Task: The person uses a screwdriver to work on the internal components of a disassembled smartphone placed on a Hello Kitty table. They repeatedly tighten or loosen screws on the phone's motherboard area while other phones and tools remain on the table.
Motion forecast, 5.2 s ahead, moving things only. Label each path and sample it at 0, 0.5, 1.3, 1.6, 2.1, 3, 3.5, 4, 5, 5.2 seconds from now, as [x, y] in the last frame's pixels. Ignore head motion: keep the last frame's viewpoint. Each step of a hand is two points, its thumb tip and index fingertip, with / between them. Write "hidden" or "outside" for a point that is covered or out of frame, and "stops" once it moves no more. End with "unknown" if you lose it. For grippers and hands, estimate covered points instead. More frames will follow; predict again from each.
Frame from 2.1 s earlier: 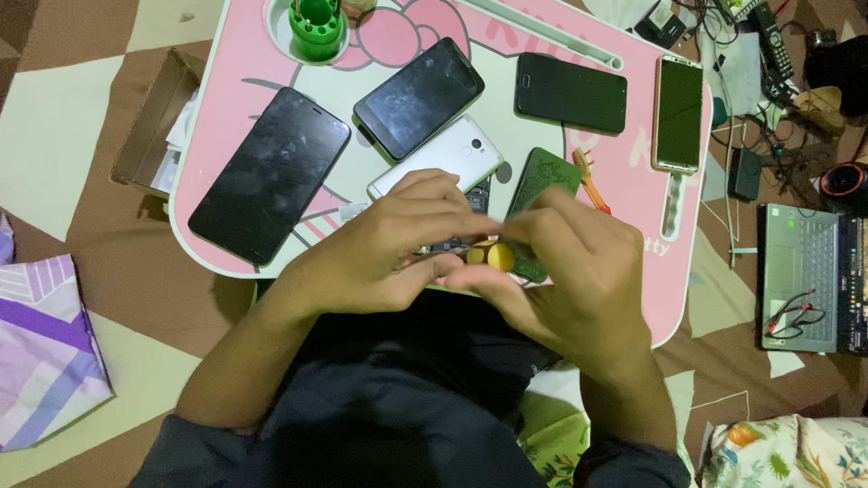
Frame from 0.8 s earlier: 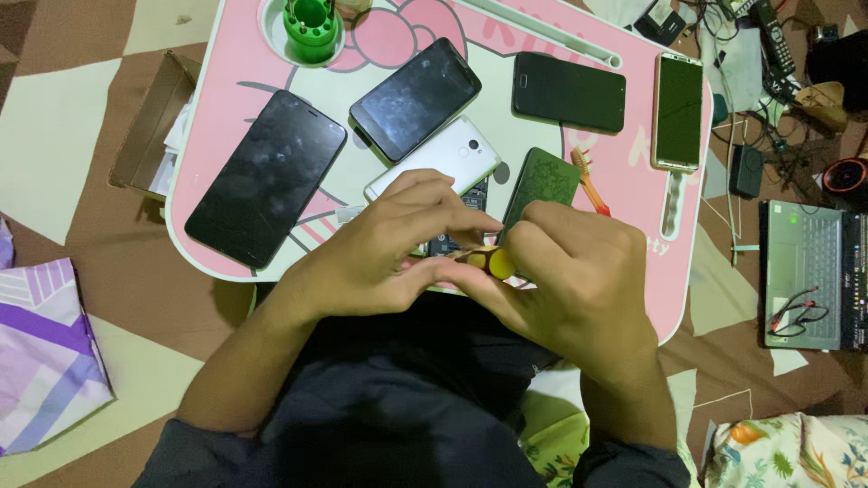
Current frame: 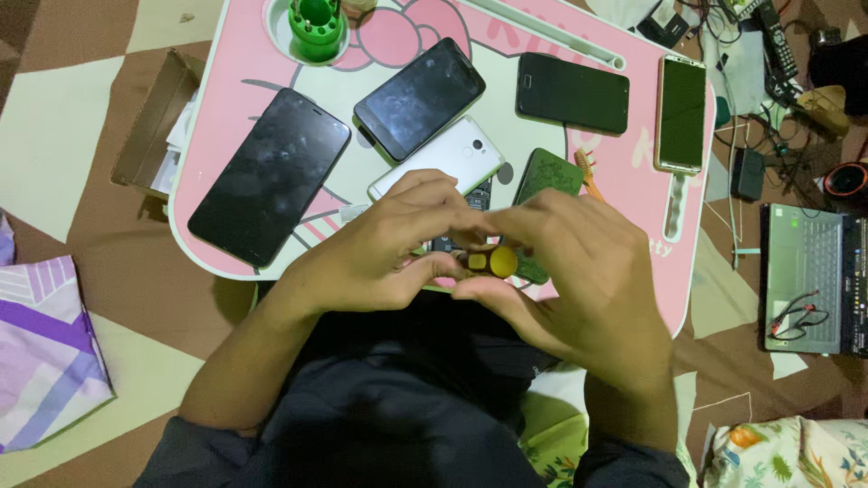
yellow and brown screwdriver: [484, 260] [490, 257] [486, 255] [485, 252] [501, 256] [514, 258] [506, 252] [488, 247] [514, 263] [515, 267]
left hand: [450, 267]/[492, 227] [471, 285]/[486, 234] [455, 274]/[484, 239] [451, 267]/[478, 241] [414, 248]/[427, 215] [427, 317]/[422, 277] [401, 307]/[395, 277] [402, 305]/[395, 281] [408, 299]/[398, 267] [412, 296]/[403, 269]
right hand: [456, 292]/[503, 234] [445, 269]/[529, 258] [447, 282]/[522, 248] [456, 275]/[491, 235] [464, 268]/[515, 204] [474, 265]/[563, 221] [467, 255]/[560, 218] [451, 256]/[537, 214] [476, 266]/[567, 230] [478, 270]/[567, 234]

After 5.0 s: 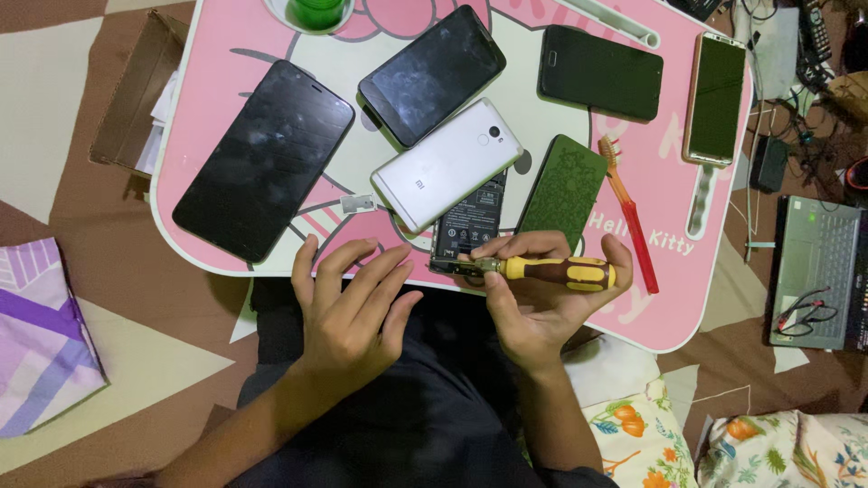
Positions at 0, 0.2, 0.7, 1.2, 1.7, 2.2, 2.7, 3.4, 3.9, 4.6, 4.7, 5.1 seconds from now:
yellow and brown screwdriver: [532, 270] [532, 273] [532, 275] [530, 277] [530, 277] [529, 276] [529, 278] [538, 281] [539, 283] [528, 289] stops
left hand: [413, 297]/[404, 264] [417, 295]/[409, 266] [421, 296]/[419, 271] stops
right hand: [489, 269]/[595, 239] [490, 272]/[594, 243] [490, 275]/[591, 248] [487, 270]/[595, 241] [484, 267]/[598, 230] [482, 266]/[591, 235] [484, 270]/[592, 236] [493, 272]/[598, 251] [491, 274]/[601, 245] [485, 281]/[580, 267] [483, 283]/[575, 270] [478, 288]/[566, 274]

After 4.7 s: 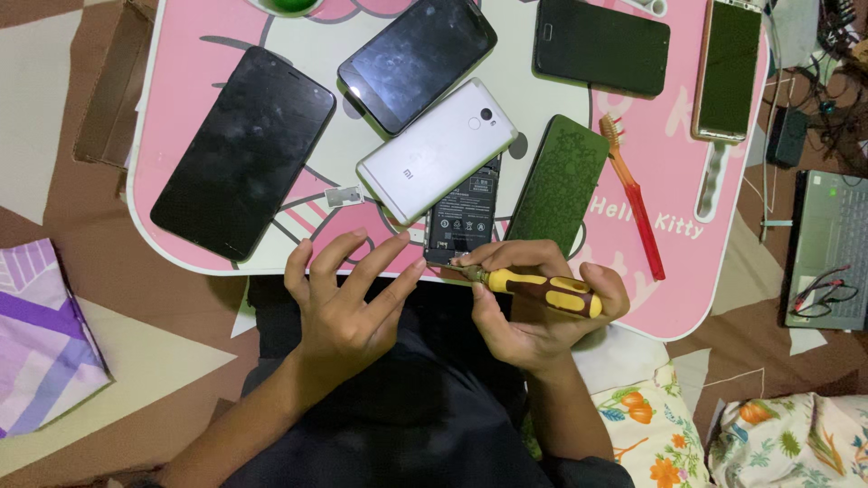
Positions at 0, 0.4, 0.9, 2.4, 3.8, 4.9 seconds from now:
yellow and brown screwdriver: [519, 285] [515, 286] [501, 279] [484, 251] [481, 266] [476, 268]
left hand: [402, 283]/[418, 267] [406, 280]/[415, 266] [408, 284]/[405, 259] [454, 267]/[482, 234] [456, 290]/[487, 243] [440, 266]/[473, 258]
right hand: [475, 278]/[568, 265] [470, 282]/[559, 269] [464, 279]/[535, 248] [461, 270]/[497, 220] [448, 283]/[505, 249] [475, 292]/[510, 257]

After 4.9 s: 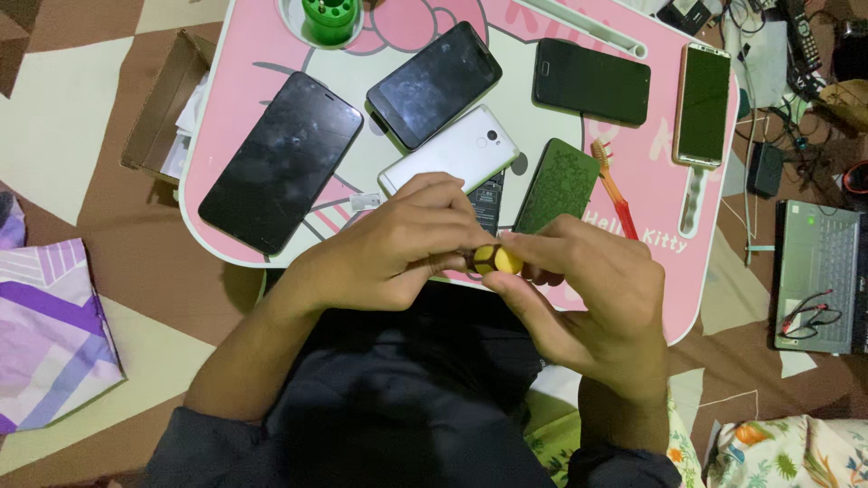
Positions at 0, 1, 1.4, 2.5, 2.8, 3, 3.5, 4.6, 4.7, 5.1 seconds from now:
yellow and brown screwdriver: [486, 259] [489, 265] [486, 261] [483, 265] [484, 267] [480, 263] [468, 264] stops
left hand: [451, 263]/[482, 254] [463, 283]/[491, 251] [457, 270]/[493, 248] [440, 267]/[447, 250] [436, 264]/[442, 257] [429, 258]/[439, 252] [420, 265]/[437, 241] [424, 267]/[438, 245] [425, 270]/[439, 247] [420, 259]/[442, 240]
right hand: [486, 276]/[516, 242] [463, 275]/[525, 254] [468, 279]/[508, 240] [465, 283]/[517, 239] [466, 289]/[499, 238] [467, 290]/[481, 234] [453, 281]/[454, 235] [441, 277]/[469, 236] [440, 275]/[470, 231] [446, 277]/[464, 240]

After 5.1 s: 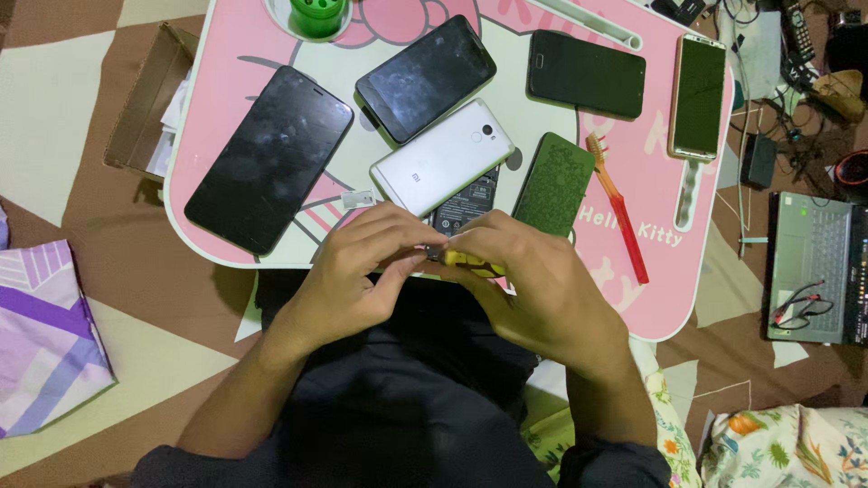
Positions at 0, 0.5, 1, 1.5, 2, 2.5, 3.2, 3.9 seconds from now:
yellow and brown screwdriver: [468, 260] [471, 259] [491, 261] [532, 257] [583, 259] [572, 259] [583, 263] [585, 269]
left hand: [417, 258]/[440, 239] [426, 267]/[442, 239] [421, 269]/[439, 236] [425, 264]/[433, 227] [438, 282]/[439, 238] [436, 283]/[444, 248] [445, 288]/[450, 255] [478, 274]/[488, 220]
right hand: [444, 276]/[462, 239] [441, 275]/[475, 222] [451, 265]/[529, 213] [486, 262]/[598, 216] [531, 254]/[657, 231] [524, 258]/[644, 231] [534, 261]/[655, 237] [538, 272]/[652, 237]

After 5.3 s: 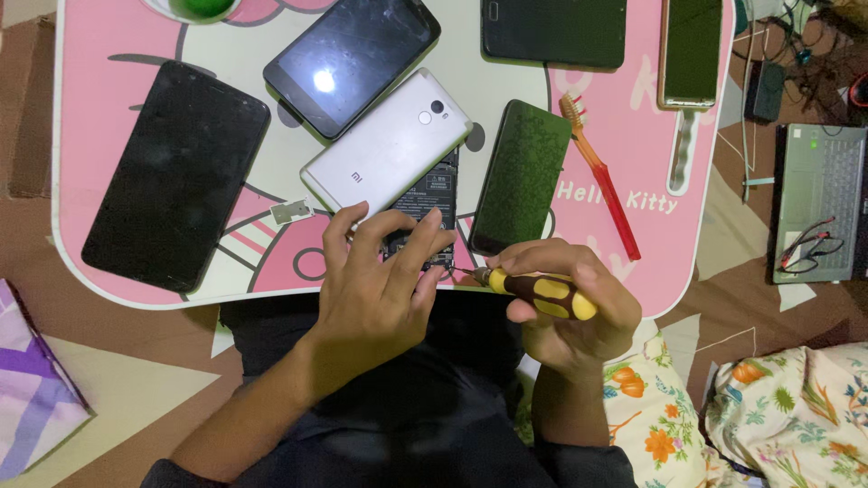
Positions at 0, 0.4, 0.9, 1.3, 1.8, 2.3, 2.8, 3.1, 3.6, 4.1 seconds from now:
yellow and brown screwdriver: [522, 286] [519, 288] [506, 295] [504, 295] [514, 284] [517, 284] [524, 283] stops
left hand: [436, 265]/[432, 210] [437, 268]/[430, 208] [436, 268]/[432, 208] [436, 272]/[434, 208] [439, 269]/[441, 206] [440, 268]/[442, 206] [439, 265]/[448, 200] stops
right hand: [513, 319]/[583, 268] [496, 314]/[584, 271] [475, 306]/[533, 274] [492, 295]/[535, 277] [520, 312]/[547, 284] [552, 319]/[569, 283] [547, 311]/[566, 278] [517, 317]/[554, 281] [502, 319]/[552, 281] [517, 317]/[556, 279]

